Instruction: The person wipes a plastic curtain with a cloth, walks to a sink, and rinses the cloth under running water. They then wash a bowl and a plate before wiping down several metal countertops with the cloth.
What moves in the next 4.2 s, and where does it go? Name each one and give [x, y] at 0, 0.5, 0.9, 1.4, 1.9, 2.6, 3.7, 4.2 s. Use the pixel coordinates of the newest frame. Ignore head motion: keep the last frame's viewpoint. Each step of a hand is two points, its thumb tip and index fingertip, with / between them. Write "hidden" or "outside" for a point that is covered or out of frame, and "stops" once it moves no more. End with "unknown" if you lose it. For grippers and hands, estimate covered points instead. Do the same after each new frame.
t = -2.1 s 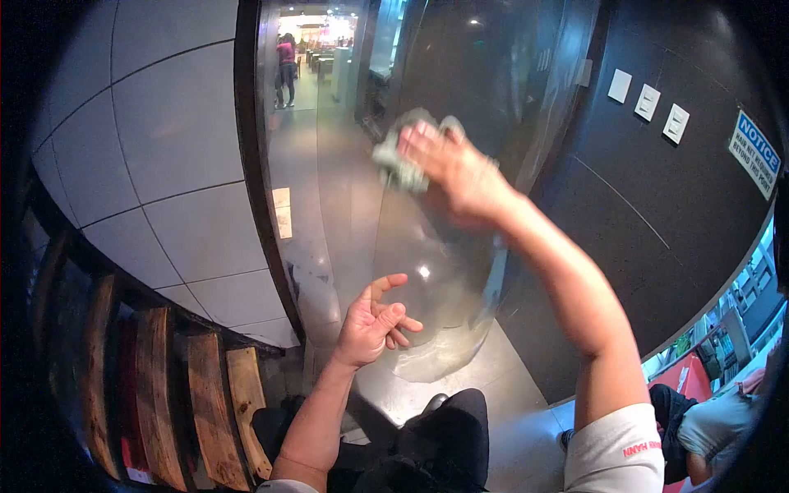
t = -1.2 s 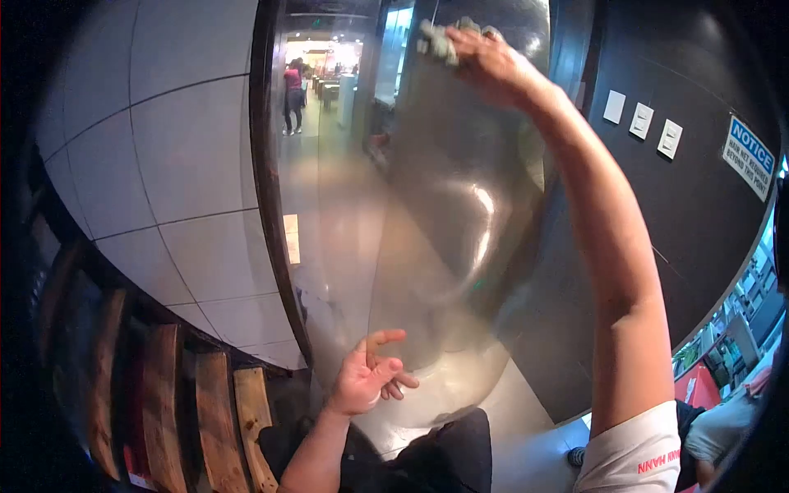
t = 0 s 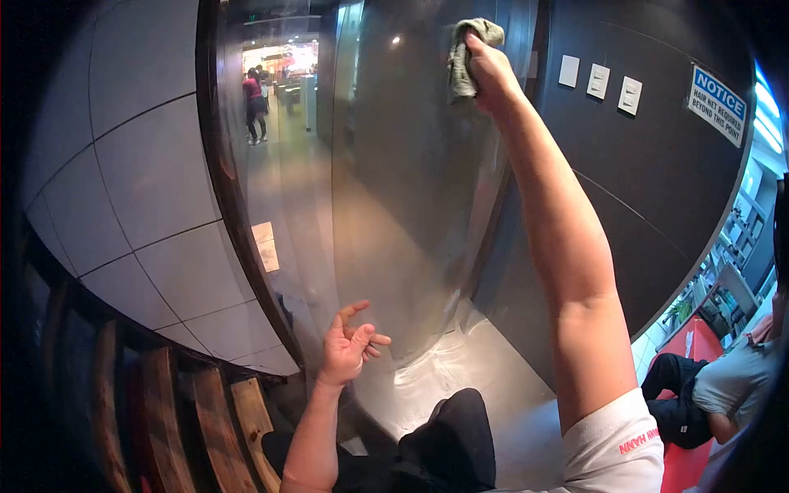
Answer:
pale green cloth: [469, 52] [457, 259] [413, 418] [517, 280] [386, 331] [376, 235] [356, 335] [366, 181]
clear plastic curtain strip: [407, 197] [407, 204] [391, 198] [417, 228] [394, 231] [386, 222] [396, 229] [393, 256]
left hand: [370, 325]/[365, 304] [376, 311]/[368, 293] [356, 300]/[351, 284] [369, 353]/[373, 314] [360, 349]/[364, 316] [370, 335]/[361, 306] [382, 363]/[376, 334] [381, 348]/[364, 317]
right hand: [469, 34]/[449, 52] [457, 245]/[448, 246] [410, 417]/[409, 412] [489, 292]/[499, 267] [377, 376]/[366, 344] [373, 281]/[357, 247] [377, 376]/[344, 349] [378, 210]/[354, 182]

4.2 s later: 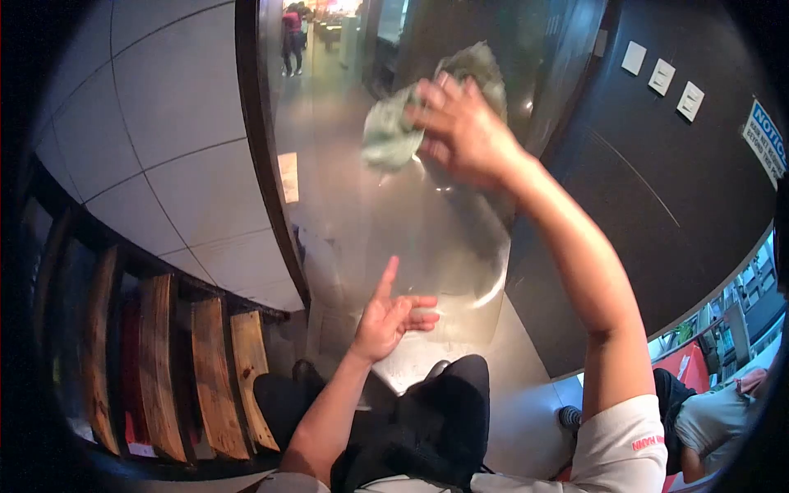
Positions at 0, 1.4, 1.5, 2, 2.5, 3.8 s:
pale green cloth: [425, 108] [401, 239] [406, 179] [477, 142] [442, 277] [465, 205]
clear plastic curtain strip: [441, 197] [430, 171] [436, 168] [431, 193] [438, 179] [473, 152]
left hand: [408, 301]/[394, 262] [393, 294]/[390, 266] [396, 295]/[392, 263] [392, 286]/[389, 260] [403, 275]/[346, 245] [416, 253]/[436, 227]
right hand: [434, 143]/[412, 107] [420, 246]/[402, 219] [440, 180]/[424, 154] [472, 162]/[468, 146] [434, 276]/[437, 275] [420, 275]/[417, 264]

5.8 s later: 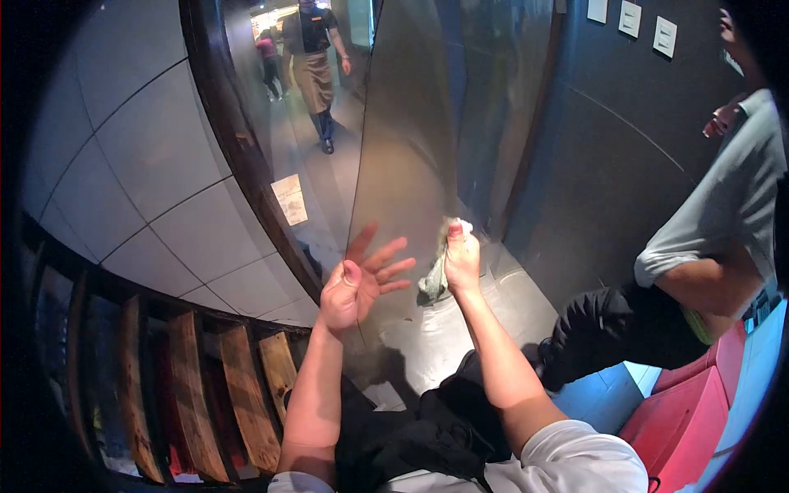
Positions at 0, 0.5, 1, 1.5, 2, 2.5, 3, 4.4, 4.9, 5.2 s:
pale green cloth: [441, 261] [444, 336] [373, 266] [443, 230] [436, 328] [426, 291] [452, 342] [439, 325] [449, 315] [454, 310]
clear plastic curtain strip: [407, 166] [366, 158] [373, 163] [376, 177] [394, 182] [394, 183] [410, 189] [447, 161] [435, 168] [444, 166]
left hand: [346, 259]/[371, 223] [334, 246]/[349, 214] [336, 260]/[350, 226] [335, 269]/[362, 230] [362, 270]/[383, 231] [375, 277]/[389, 240] [398, 272]/[403, 240] [437, 286]/[427, 254] [420, 285]/[423, 253] [427, 285]/[436, 254]
right hand: [456, 222]/[443, 240] [451, 318]/[452, 327] [365, 306]/[372, 263] [439, 186]/[421, 207] [433, 283]/[426, 301] [407, 333]/[406, 297] [395, 356]/[405, 307] [439, 329]/[411, 316] [435, 293]/[429, 278] [453, 281]/[444, 265]

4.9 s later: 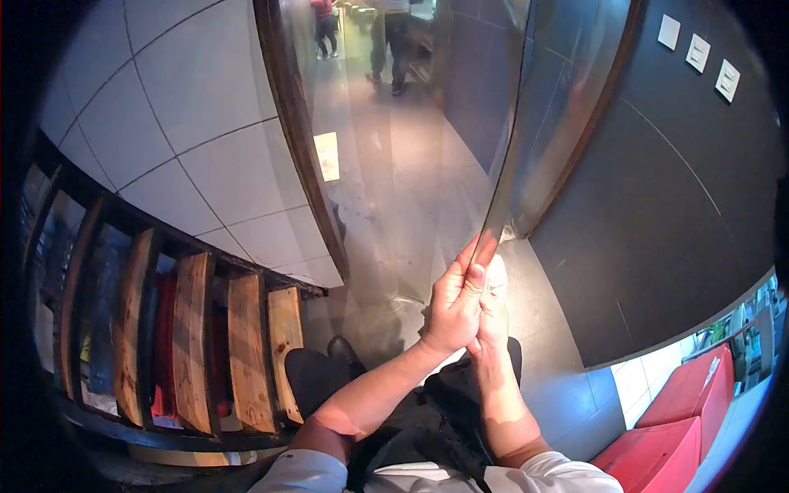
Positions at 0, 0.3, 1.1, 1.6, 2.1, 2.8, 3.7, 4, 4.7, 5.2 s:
pale green cloth: [488, 303] [493, 298] [599, 127] [516, 122] [539, 224] [503, 320] [443, 202] outside [460, 233] [472, 177]
clear plastic curtain strip: [508, 148] [517, 148] [535, 142] [491, 145] [511, 152] [495, 137] [481, 117] [514, 109] [490, 113] [524, 107]
left hand: [479, 265]/[482, 233] [486, 267]/[495, 236] [492, 292]/[502, 240] [485, 274]/[482, 228] [470, 237]/[423, 187] [442, 273]/[457, 237] [435, 270]/[439, 245] [454, 299]/[448, 251] [448, 275]/[448, 249] [451, 331]/[451, 282]
right hand: [479, 277]/[473, 260] [500, 268]/[491, 250] [642, 122]/[612, 96] [541, 135]/[527, 105] [550, 234]/[538, 215] [513, 305]/[510, 298] [458, 232]/[430, 214] outside [458, 264]/[427, 241] outside

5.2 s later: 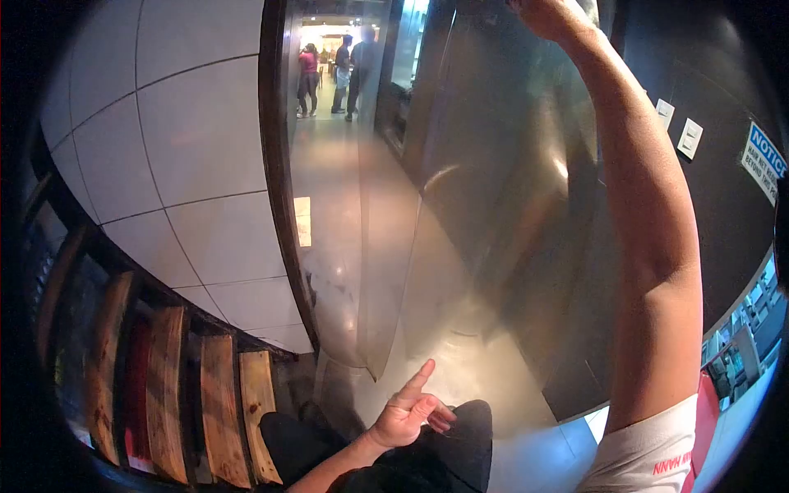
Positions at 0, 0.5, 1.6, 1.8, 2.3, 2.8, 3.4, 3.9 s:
pale green cloth: [450, 274] [461, 223] [466, 93] [449, 225] [427, 146] [493, 21] [435, 182] [412, 329]
clear plastic curtain strip: [499, 222] [480, 214] [476, 193] [465, 191] [474, 212] [477, 211] [465, 210] [459, 208]
left hand: [432, 403]/[430, 362] [425, 362]/[416, 325] [417, 372]/[406, 334] [404, 347]/[394, 317] [413, 379]/[406, 341] [418, 397]/[412, 356] [420, 370]/[411, 334] [412, 378]/[410, 349]
right hand: [509, 6]/outside [448, 250]/[430, 223] [486, 106]/[466, 96] [444, 254]/[426, 235] [461, 163]/[437, 146] [504, 44]/[492, 29] [453, 208]/[434, 192] [430, 355]/[402, 344]

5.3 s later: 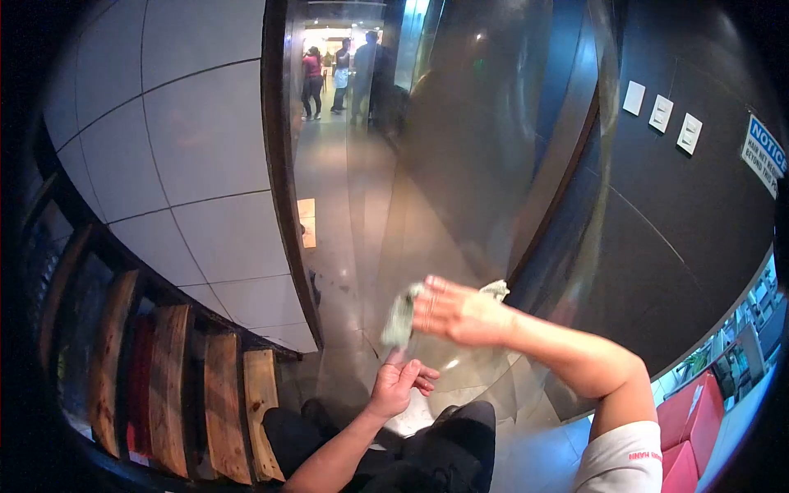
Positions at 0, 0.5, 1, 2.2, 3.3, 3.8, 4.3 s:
pale green cloth: [419, 311] [492, 25] [417, 265] [421, 164] [452, 77] [384, 288] [456, 110]
clear plastic curtain strip: [459, 210] [477, 223] [458, 205] [443, 222] [458, 210] [449, 218] [479, 217]
left hand: [415, 364]/[409, 334] [435, 388]/[427, 350] [417, 348]/[409, 318] [411, 354]/[404, 320] [403, 376]/[397, 337] [413, 359]/[413, 338] [417, 370]/[417, 341]
right hand: [438, 328]/[415, 317] [509, 46]/[494, 30] [437, 291]/[411, 276] [445, 191]/[420, 175] [455, 98]/[447, 90] [406, 322]/[382, 304] [480, 132]/[460, 115]

